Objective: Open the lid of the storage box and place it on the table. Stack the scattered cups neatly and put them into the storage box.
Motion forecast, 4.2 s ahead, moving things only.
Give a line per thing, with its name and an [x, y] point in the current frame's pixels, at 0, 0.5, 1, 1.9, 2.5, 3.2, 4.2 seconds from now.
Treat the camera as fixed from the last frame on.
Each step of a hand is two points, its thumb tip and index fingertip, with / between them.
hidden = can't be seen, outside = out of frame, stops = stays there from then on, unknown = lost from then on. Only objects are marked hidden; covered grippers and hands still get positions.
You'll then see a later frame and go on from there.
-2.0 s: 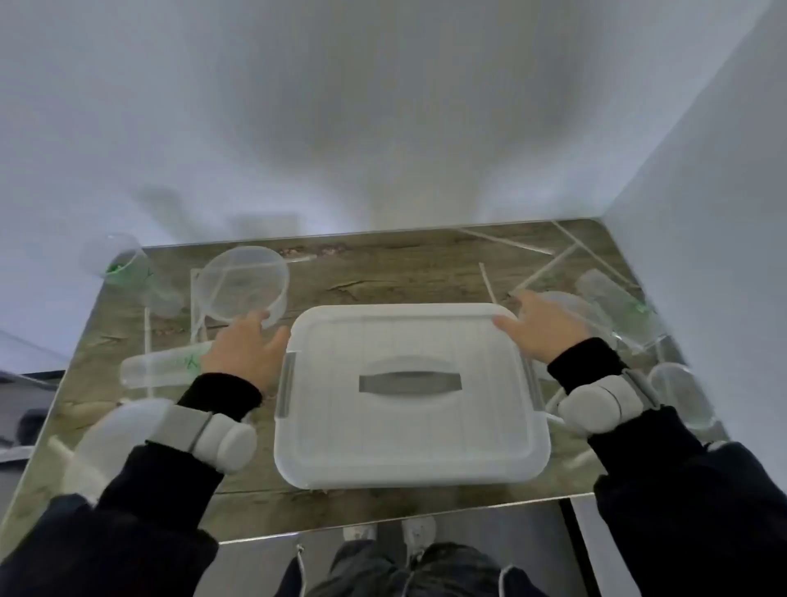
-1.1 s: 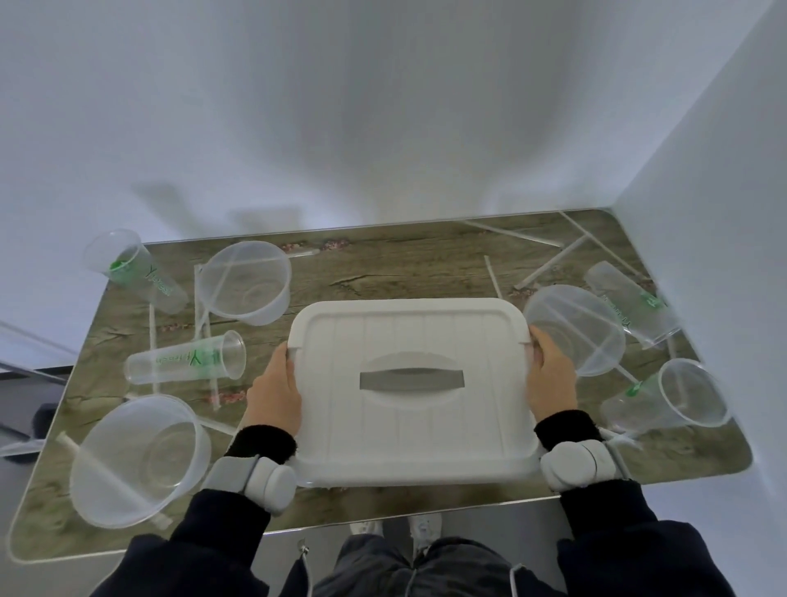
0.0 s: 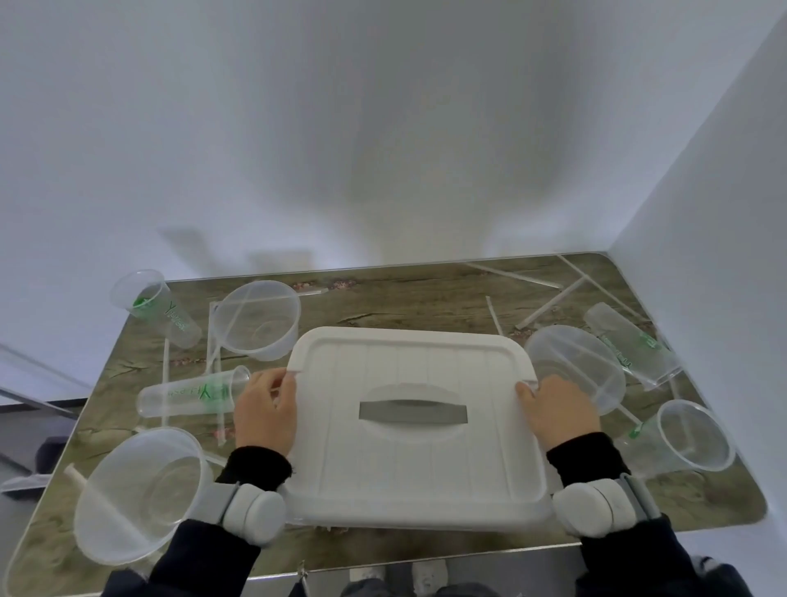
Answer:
white storage box lid: [413, 422] [415, 243] [409, 291] [407, 328] stops
clear cup with green print: [679, 439] [679, 439] [679, 439] [679, 439] [679, 439] [679, 439] [785, 409]
left hand: [287, 374]/[293, 372] [256, 247]/[267, 237] [300, 277]/[305, 312] [335, 339]/[331, 350] [400, 314]/[419, 311] [568, 375]/[588, 375] [625, 364]/[654, 344]
right hand: [521, 375]/[536, 399] [558, 208]/[539, 228] [503, 269]/[499, 276] [479, 333]/[481, 333] [544, 343]/[534, 329] [750, 421]/[742, 403] outside

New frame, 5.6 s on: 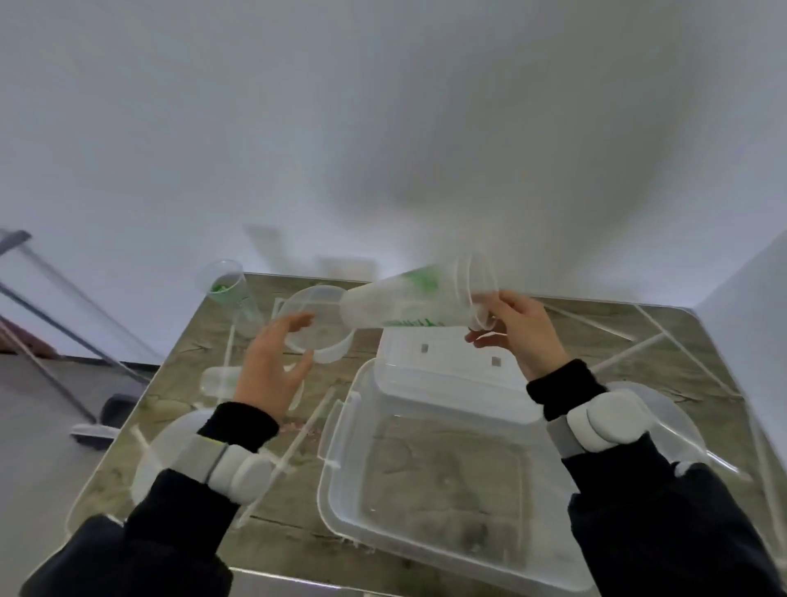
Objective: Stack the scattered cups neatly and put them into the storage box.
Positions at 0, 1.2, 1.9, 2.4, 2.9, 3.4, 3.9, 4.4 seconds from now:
clear cup with green print: [428, 295] [355, 320] [303, 326] [233, 236] [237, 249] [262, 281] [396, 300] [500, 440]
clear cup with green print: [412, 299] [345, 326] [297, 330] [231, 240] [239, 254] [263, 285] [396, 307] [500, 443]
clear cup with green print: [228, 383] [253, 365] [289, 338] [226, 243] [235, 256] [261, 287] [391, 311] [502, 444]
clear cup with green print: [232, 295] [232, 295] [232, 295] [232, 295] [248, 290] [259, 291] [388, 319] [504, 447]
left hand: [313, 354]/[312, 317] [277, 382]/[260, 340] [281, 370]/[259, 317] [206, 337]/[189, 310] [251, 305]/[242, 278] [249, 309]/[245, 265] [334, 307]/[342, 288] [401, 400]/[416, 392]
right hand: [481, 296]/[466, 303] [401, 316]/[388, 319] [336, 309]/[326, 320] [280, 239]/[266, 246] [278, 244]/[268, 256] [292, 278]/[278, 285] [455, 264]/[432, 278] [491, 392]/[499, 411]

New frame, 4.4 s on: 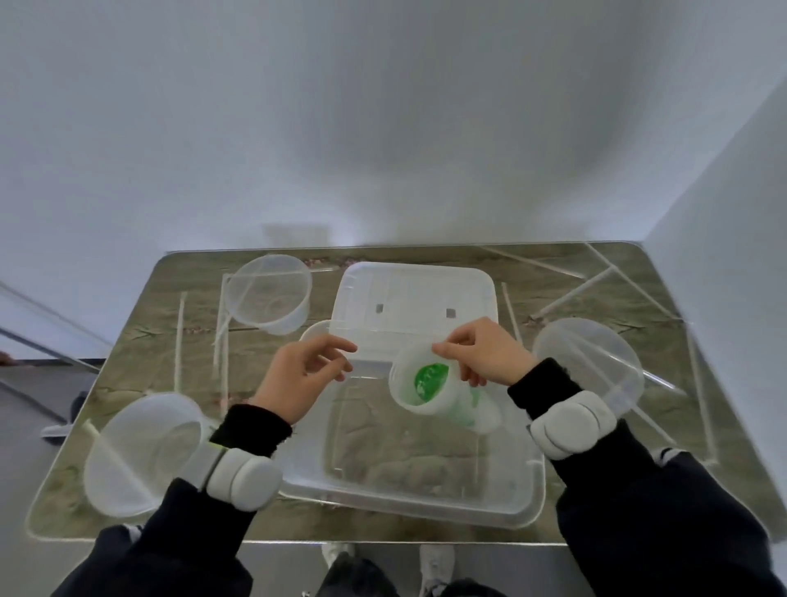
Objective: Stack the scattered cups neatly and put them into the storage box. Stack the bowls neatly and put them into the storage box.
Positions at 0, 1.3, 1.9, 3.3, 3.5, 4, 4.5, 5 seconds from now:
clear cup with green print: [443, 388] hidden hidden [418, 462] stops
clear cup with green print: [445, 390] hidden hidden hidden [421, 453] stops
clear cup with green print: [448, 391] hidden hidden hidden [422, 455] stops
clear cup with green print: [450, 394] hidden hidden hidden [425, 457] stops
translucent plastic bowl: [148, 453] [148, 453] [151, 422] [267, 287] [275, 257] [464, 264] [624, 310] [580, 370]
translucent plastic bowl: [269, 293] [269, 293] [269, 293] [265, 289] [274, 259] [463, 268] [622, 313] [580, 371]
left hand: [341, 361]/[356, 351] [121, 413]/[132, 394] [100, 427]/[97, 412] [228, 302]/[224, 287] [238, 273]/[231, 249] [396, 266]/[402, 239] [576, 306]/[573, 285] [566, 335]/[538, 315]
right hand: [432, 343]/[441, 360] [218, 361]/[216, 370] [175, 396]/[177, 399] [292, 295]/[296, 299] [312, 270]/[320, 261] [510, 304]/[519, 285] [675, 351]/[679, 336] [649, 386]/[658, 378]

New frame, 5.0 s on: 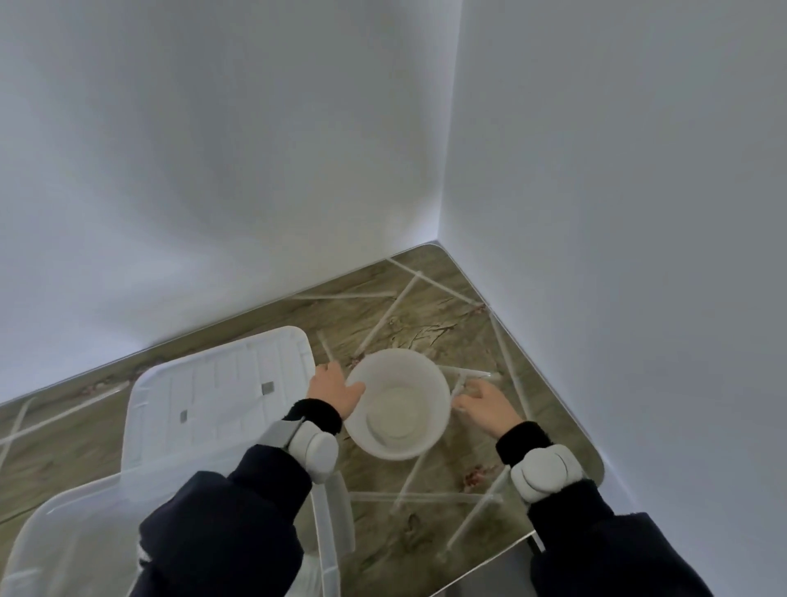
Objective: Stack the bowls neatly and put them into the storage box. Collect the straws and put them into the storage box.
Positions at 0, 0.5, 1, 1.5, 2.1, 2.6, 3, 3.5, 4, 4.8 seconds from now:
clear cup with green print: [298, 557] [298, 557] [298, 557] [267, 539] [255, 447] [258, 502] [232, 517] stops
clear cup with green print: [288, 554] [288, 554] [288, 554] [258, 547] [247, 461] [257, 510] [236, 519] stops
clear cup with green print: [292, 554] [292, 554] [292, 554] [263, 547] [249, 464] [261, 512] [239, 521] stops
clear cup with green print: [294, 555] [294, 555] [294, 555] [268, 548] [251, 470] [264, 516] [243, 524] stops
translucent plastic bowl: [396, 402] [402, 366] [107, 469] outside outside [175, 574] [155, 572] stops
translucent plastic bowl: [396, 404] [403, 367] [113, 469] outside outside [176, 576] [155, 572] stops
translucent plastic bowl: [396, 406] [402, 370] [116, 471] outside outside [176, 578] [155, 572] stops
left hand: [360, 382]/[337, 365] [357, 365]/[348, 356] [3, 528]/[12, 490] outside outside outside/[104, 568] outside outside outside outside
right hand: [451, 398]/[465, 379] [451, 363]/[448, 351] [221, 391]/[204, 418] outside/[209, 545] [196, 526]/[166, 438] [192, 568]/[221, 468] [184, 521]/[190, 453] outside outside outside

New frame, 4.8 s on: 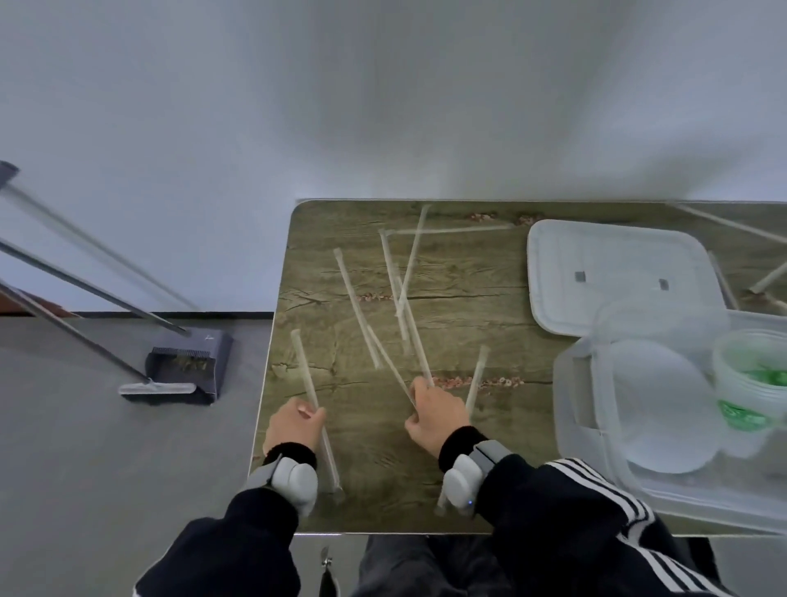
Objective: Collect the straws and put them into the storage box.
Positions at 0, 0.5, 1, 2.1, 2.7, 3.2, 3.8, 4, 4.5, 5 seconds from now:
wrapped straw: [316, 412] [360, 319] [365, 311] [339, 351] [385, 259] [396, 240] [383, 256] [389, 264] [598, 184] outside
wrapped straw: [396, 373] [474, 393] [470, 378] [422, 308] [463, 214] [437, 217] [442, 219] [481, 188] outside outside
wrapped straw: [471, 400] [471, 416] [469, 389] hidden hidden hidden hidden hidden hidden hidden
wrapped straw: [416, 335] [416, 335] [416, 335] [419, 302] hidden hidden hidden hidden hidden hidden
wrapped straw: [393, 286] [393, 286] [393, 286] [393, 286] [393, 286] [391, 254] hidden hidden hidden hidden
wrapped straw: [412, 260] [412, 260] [412, 260] [412, 260] [412, 260] [402, 248] hidden hidden hidden hidden
left hand: [319, 411]/[316, 416] [367, 324]/[360, 329] [363, 345]/[353, 342] [342, 392]/[340, 381] [377, 282]/[378, 293] [397, 285]/[382, 283] [374, 299]/[372, 301] [379, 299]/[378, 307] [548, 228]/[546, 235] outside
right hand: [410, 409]/[411, 396] [460, 408]/[484, 398] [459, 376]/[468, 381] [418, 334]/[429, 335] [459, 247]/[470, 241] [449, 241]/[456, 233] [449, 249]/[459, 248] [484, 225]/[489, 230] outside outside

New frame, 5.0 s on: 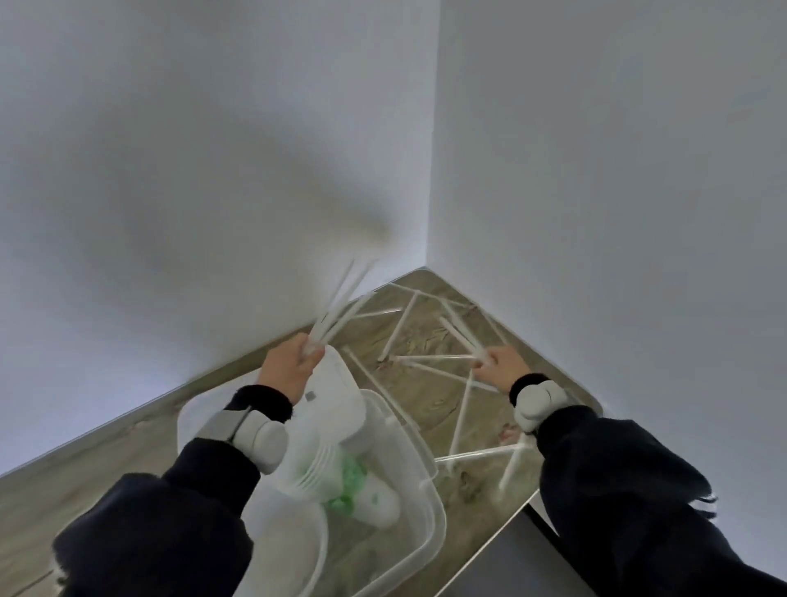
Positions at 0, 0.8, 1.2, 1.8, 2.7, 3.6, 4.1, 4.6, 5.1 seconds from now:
wrapped straw: [334, 310] [398, 309] [387, 326] [372, 347] [399, 312] [457, 363] [442, 354] [446, 353] [407, 316]
wrapped straw: [467, 337] [491, 397] [519, 430] [512, 419] [459, 399] [492, 328] [496, 323] [475, 348] [481, 316]
wrapped straw: [433, 358] [433, 358] [433, 358] [433, 358] [433, 358] [469, 386] [446, 363] hidden hidden
wrapped straw: [449, 374] [449, 374] [449, 374] [449, 374] [449, 374] [472, 370] hidden hidden hidden
wrapped straw: [460, 421] [460, 421] [460, 421] [460, 421] [464, 399] hidden hidden hidden hidden
wrapped straw: [480, 453] [480, 453] [480, 453] [503, 431] [451, 431] hidden hidden hidden hidden
wrapped straw: [513, 462] [513, 462] [513, 462] [512, 447] [461, 444] hidden hidden hidden hidden
wrapped straw: hidden [506, 336] [506, 336] [506, 336] [506, 336] [506, 336] [493, 320] hidden hidden
left hand: [322, 349]/[313, 360] [391, 330]/[381, 336] unknown
right hand: [472, 373]/[473, 372] [514, 398]/[504, 395] [543, 427]/[530, 424] [517, 419]/[499, 405] [463, 388]/[454, 387] [520, 342]/[520, 341] [506, 342]/[515, 345] [494, 370]/[500, 368] [496, 344]/[499, 340]

